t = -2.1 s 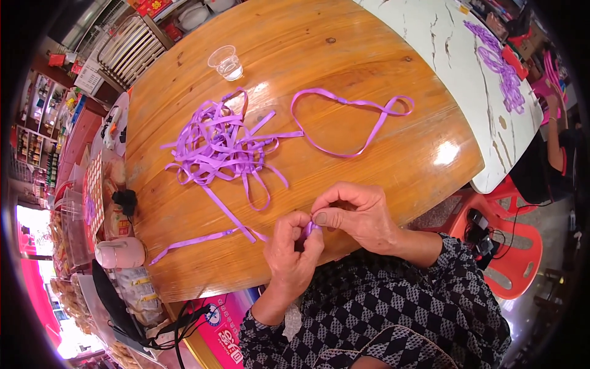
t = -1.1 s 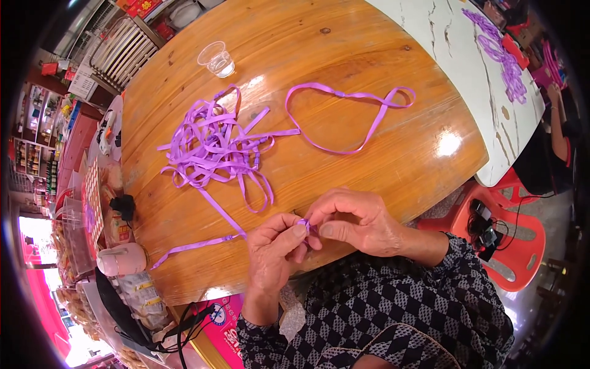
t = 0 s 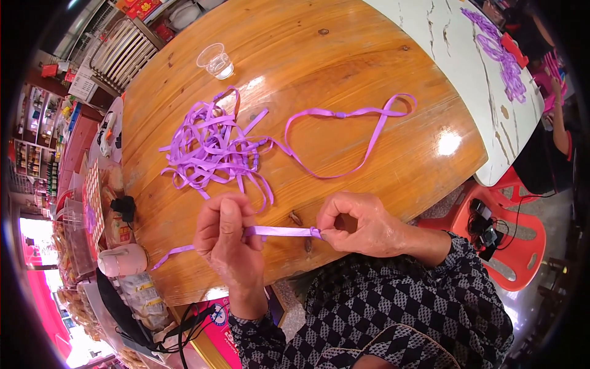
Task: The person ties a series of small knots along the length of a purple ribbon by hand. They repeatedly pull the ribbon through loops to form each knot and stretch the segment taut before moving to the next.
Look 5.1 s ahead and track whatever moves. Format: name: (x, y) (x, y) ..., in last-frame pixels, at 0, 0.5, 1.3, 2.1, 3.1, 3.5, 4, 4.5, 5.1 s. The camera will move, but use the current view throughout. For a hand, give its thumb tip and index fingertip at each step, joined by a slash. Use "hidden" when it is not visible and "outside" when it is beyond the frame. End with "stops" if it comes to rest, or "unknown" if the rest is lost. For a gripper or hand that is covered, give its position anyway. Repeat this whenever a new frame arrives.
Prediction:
purple ribbon lanyard: (267, 231) (276, 243) (253, 228) (256, 219) (261, 219) (260, 222) (262, 224) stops
left hand: (224, 202)/(241, 201) (296, 233)/(279, 203) (303, 225)/(300, 218) (307, 224)/(308, 227) (288, 238)/(283, 234) (302, 235)/(294, 221) (312, 233)/(310, 230) (312, 237)/(312, 234) (314, 234)/(311, 229)
right hand: (326, 234)/(329, 229) (328, 222)/(330, 220) (329, 214)/(321, 201) (325, 223)/(325, 223) (327, 225)/(328, 221) (320, 234)/(319, 228) (325, 243)/(316, 220) (326, 237)/(326, 228) (327, 231)/(324, 221)

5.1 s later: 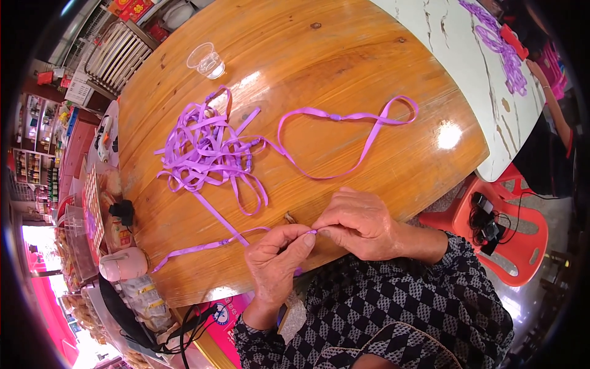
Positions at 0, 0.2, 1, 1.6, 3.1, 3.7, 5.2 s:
purple ribbon lanyard: (258, 229) (258, 228) (254, 231) (253, 232) (306, 241) (318, 173) (301, 212)
left hand: (309, 236)/(307, 231) (310, 233)/(307, 229) (301, 238)/(298, 238) (298, 236)/(297, 237) (288, 243)/(291, 242) (155, 252)/(165, 256) (299, 234)/(293, 220)
right hand: (322, 233)/(318, 224) (319, 235)/(314, 224) (328, 234)/(322, 226) (327, 223)/(327, 222) (314, 239)/(308, 232) (478, 100)/(476, 92) (320, 228)/(312, 221)

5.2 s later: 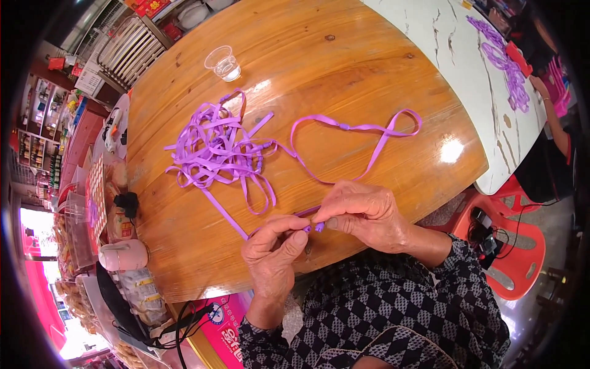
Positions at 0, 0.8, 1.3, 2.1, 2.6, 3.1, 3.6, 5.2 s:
left hand: (305, 234)/(300, 220) (308, 232)/(305, 222) (309, 231)/(304, 222) (319, 233)/(314, 226) (313, 235)/(310, 230) (324, 231)/(318, 229) (307, 233)/(311, 225) (305, 231)/(309, 226)
right hand: (326, 229)/(318, 221) (325, 227)/(325, 220) (322, 228)/(323, 220) (323, 235)/(331, 227) (324, 235)/(330, 226) (328, 238)/(333, 230) (325, 238)/(331, 229) (323, 236)/(328, 228)

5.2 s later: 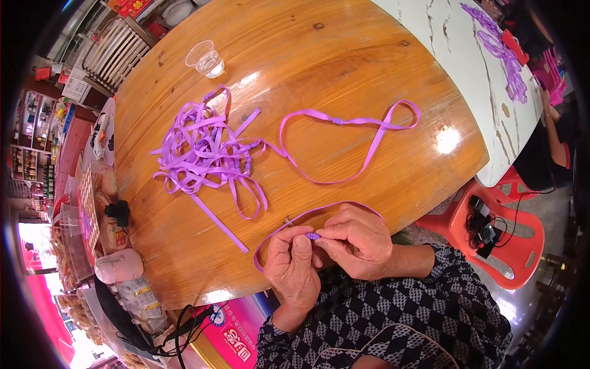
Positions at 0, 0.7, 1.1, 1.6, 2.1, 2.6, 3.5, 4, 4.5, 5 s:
purple ribbon lanyard: (307, 213) (308, 212) (307, 212) (312, 231) (333, 194) (341, 91) (299, 126) stops
purple ribbon lanyard loop: (337, 121) (337, 121) (337, 121) (337, 121) (339, 124) (317, 61) (296, 93) stops
purple ribbon strip: hidden hidden hidden hidden hidden (261, 143) (256, 209) (265, 226) (290, 217) (291, 218)
left hand: (300, 236)/(304, 229) (303, 235)/(305, 232) (303, 232)/(303, 229) (310, 237)/(296, 215) (307, 240)/(278, 212) (228, 217)/(220, 205) (247, 219)/(226, 205) (270, 250)/(280, 234) (325, 246)/(317, 223) (300, 232)/(294, 224)
right hand: (320, 240)/(325, 233) (317, 240)/(323, 231) (316, 236)/(321, 231) (321, 239)/(317, 220) (335, 118)/(335, 109) (313, 21)/(317, 12) (285, 200)/(285, 197) (340, 209)/(341, 205) (324, 228)/(322, 220) (321, 232)/(317, 210)

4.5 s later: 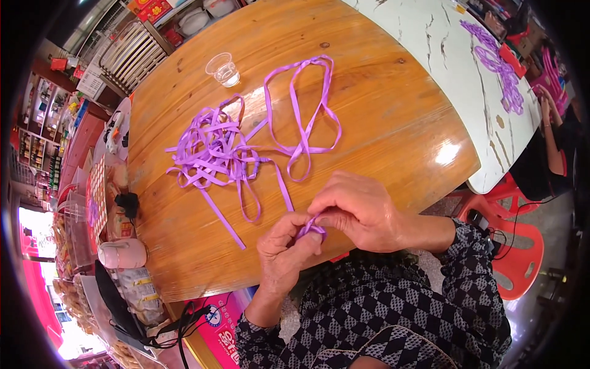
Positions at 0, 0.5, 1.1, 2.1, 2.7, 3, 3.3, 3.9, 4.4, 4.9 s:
purple ribbon strip: (290, 208) (291, 209) (297, 218) (291, 218) (292, 227) (282, 236) (268, 222) (281, 212) (280, 212) (281, 217)
left hand: (321, 238)/(315, 217) (299, 224)/(294, 217) (298, 241)/(306, 237) (297, 236)/(299, 227) (262, 235)/(277, 224) (301, 243)/(287, 223) (313, 237)/(310, 229) (306, 226)/(308, 223) (311, 237)/(308, 231) (307, 232)/(304, 224)
right hand: (321, 218)/(318, 209) (318, 222)/(315, 203) (312, 238)/(306, 224) (318, 238)/(319, 228) (338, 234)/(343, 225) (327, 238)/(338, 234) (328, 232)/(334, 227) (327, 232)/(324, 221) (326, 236)/(321, 217) (322, 249)/(312, 201)

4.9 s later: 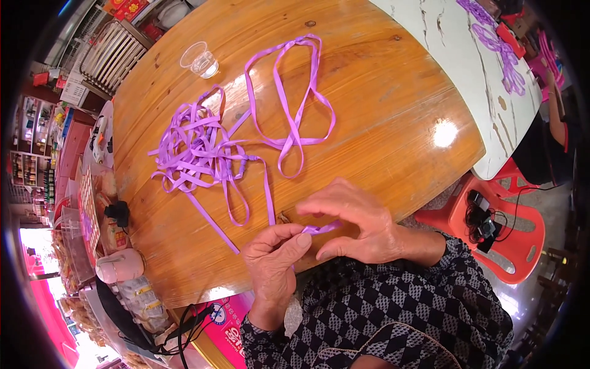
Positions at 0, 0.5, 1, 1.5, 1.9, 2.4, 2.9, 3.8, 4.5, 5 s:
purple ribbon strip: (273, 221) (272, 223) (262, 226) (256, 225) (255, 227) (254, 230) (243, 234) (246, 234) stops
left hand: (302, 236)/(299, 226) (307, 245)/(301, 235) (307, 237)/(303, 230) (294, 230)/(292, 228) (291, 229)/(291, 226) (302, 237)/(295, 228) (305, 257)/(297, 246) (310, 235)/(301, 224) (312, 239)/(307, 230) (315, 238)/(309, 228)
right hand: (319, 255)/(305, 205) (334, 239)/(322, 213) (325, 235)/(323, 232) (321, 238)/(313, 214) (311, 240)/(308, 220) (318, 228)/(319, 220) (322, 233)/(323, 224) stops

